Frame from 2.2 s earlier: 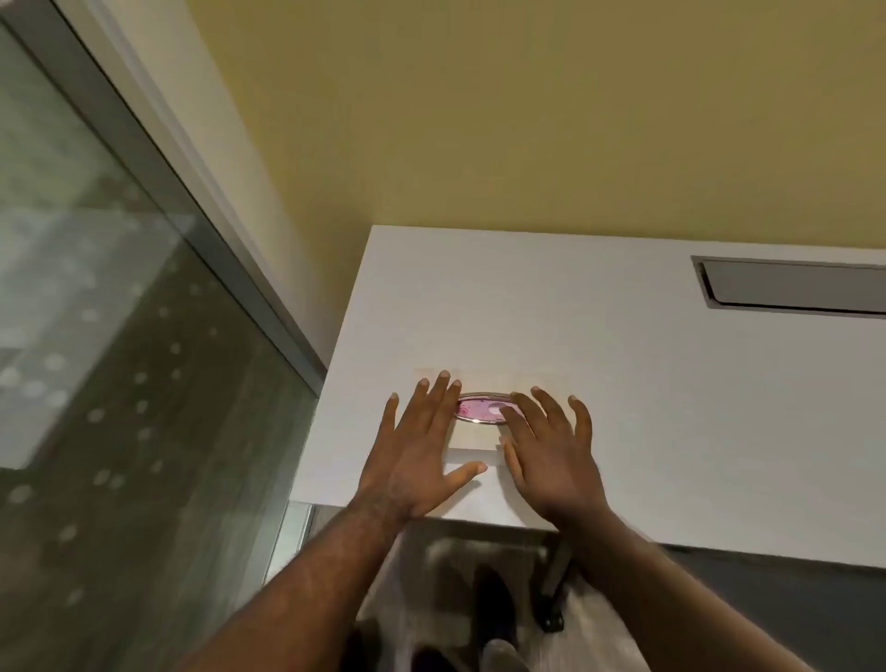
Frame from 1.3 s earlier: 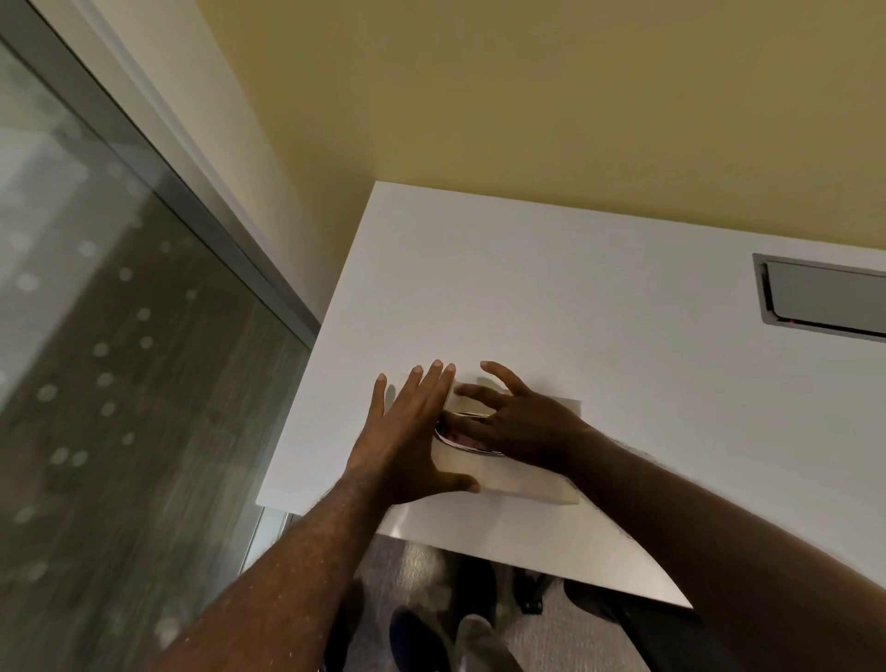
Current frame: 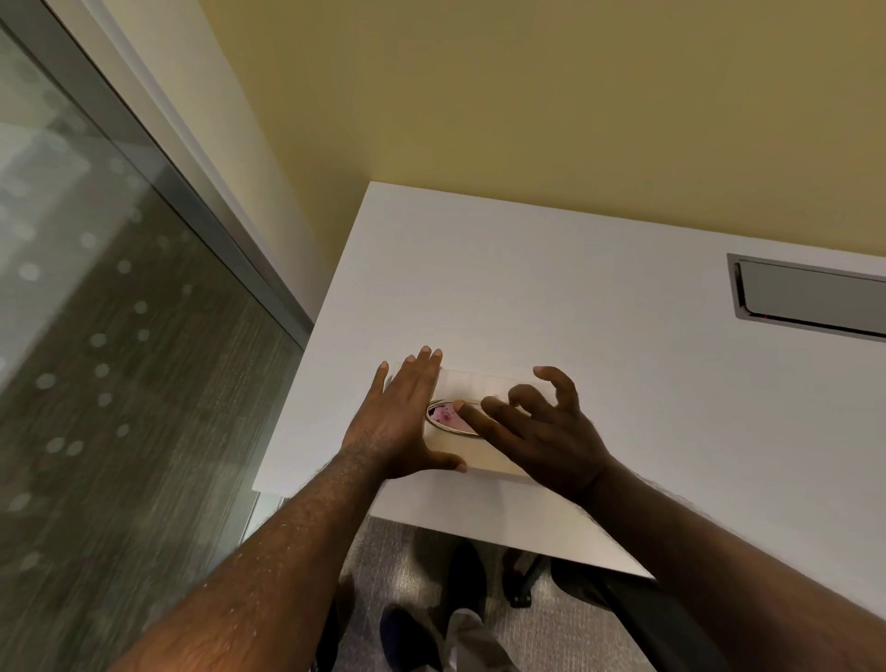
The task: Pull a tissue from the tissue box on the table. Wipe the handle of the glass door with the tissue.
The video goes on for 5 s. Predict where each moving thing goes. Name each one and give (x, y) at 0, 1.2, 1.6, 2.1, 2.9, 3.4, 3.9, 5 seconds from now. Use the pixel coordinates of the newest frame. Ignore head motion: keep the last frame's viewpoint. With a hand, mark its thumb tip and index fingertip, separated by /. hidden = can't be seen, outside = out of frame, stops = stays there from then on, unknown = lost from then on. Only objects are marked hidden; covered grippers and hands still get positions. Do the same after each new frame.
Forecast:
white tissue: hidden (243, 618) outside hidden hidden hidden hidden hidden
left hand: (471, 455)/(437, 348) (282, 586)/(274, 489) outside unknown
right hand: (498, 404)/(469, 392) (260, 613)/(214, 595) outside unknown

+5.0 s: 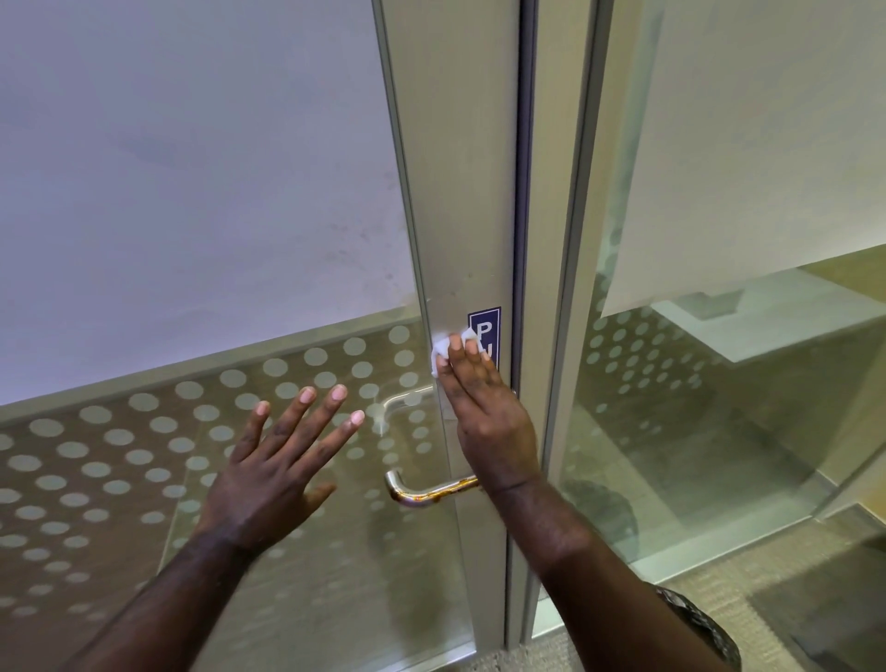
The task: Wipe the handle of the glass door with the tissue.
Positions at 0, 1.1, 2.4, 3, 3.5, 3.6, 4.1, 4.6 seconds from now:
white tissue: (451, 348) (443, 406) (512, 424) (494, 452) (480, 456) (479, 458) (478, 461) (468, 476)
right hand: (473, 381)/(446, 348) (463, 417)/(449, 403) (532, 442)/(517, 423) (515, 459)/(497, 441) (532, 463)/(479, 447) (533, 459)/(480, 444) (502, 477)/(480, 452) (507, 484)/(470, 465)

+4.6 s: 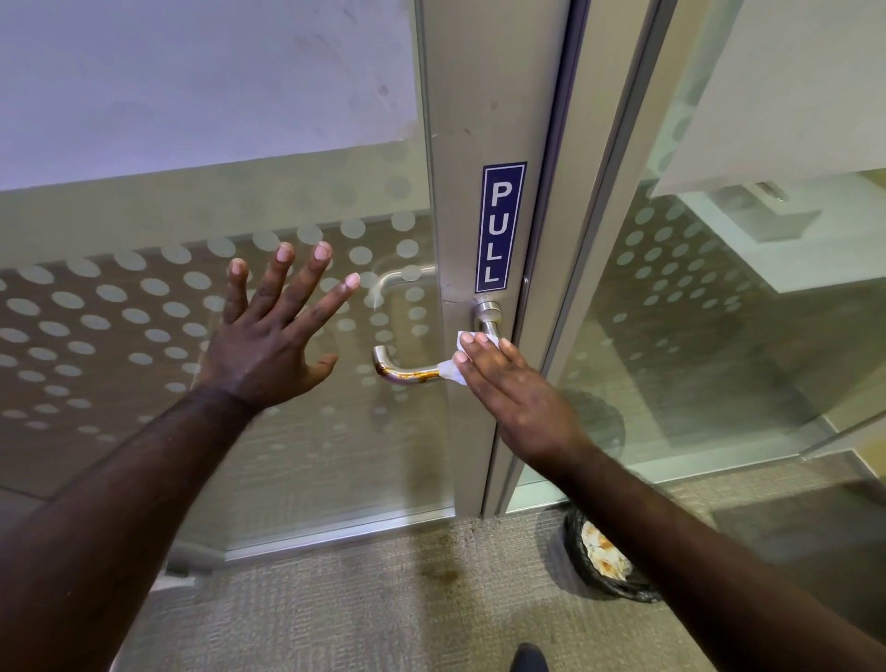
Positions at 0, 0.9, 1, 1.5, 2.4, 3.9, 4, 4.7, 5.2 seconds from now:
white tissue: (460, 362) (455, 372) (430, 376) (371, 378) (366, 368) (454, 375) (473, 372) (494, 378) (489, 368)
right hand: (499, 375)/(464, 351) (480, 379)/(452, 361) (462, 380)/(437, 361) (381, 391)/(385, 364) (381, 376)/(378, 348) (494, 395)/(458, 359) (500, 386)/(473, 355) (490, 381)/(502, 368) (498, 381)/(491, 359)

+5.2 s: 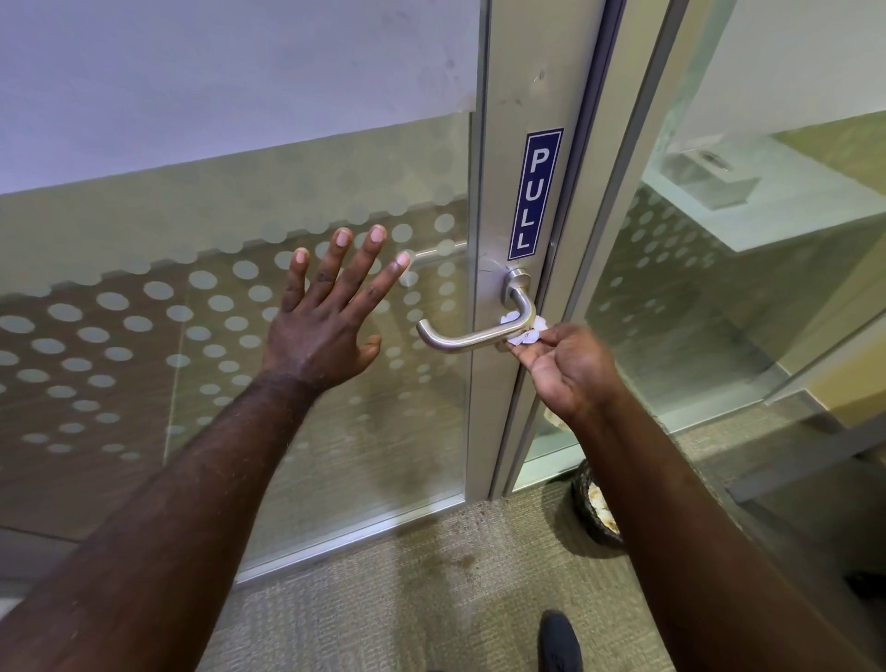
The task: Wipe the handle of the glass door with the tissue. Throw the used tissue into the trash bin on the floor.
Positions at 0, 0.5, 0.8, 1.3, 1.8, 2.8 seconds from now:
white tissue: (523, 330) (485, 345) (461, 346) (399, 356) (577, 431) (745, 436)
left hand: (370, 336)/(396, 248) (371, 334)/(396, 249) (373, 333)/(396, 249) (373, 337)/(394, 249) (390, 355)/(401, 261) (704, 413)/(752, 354)
right hand: (536, 340)/(522, 323) (491, 342)/(482, 335) (467, 348)/(464, 342) (404, 359)/(404, 354) (573, 444)/(576, 424) (745, 445)/(749, 431)

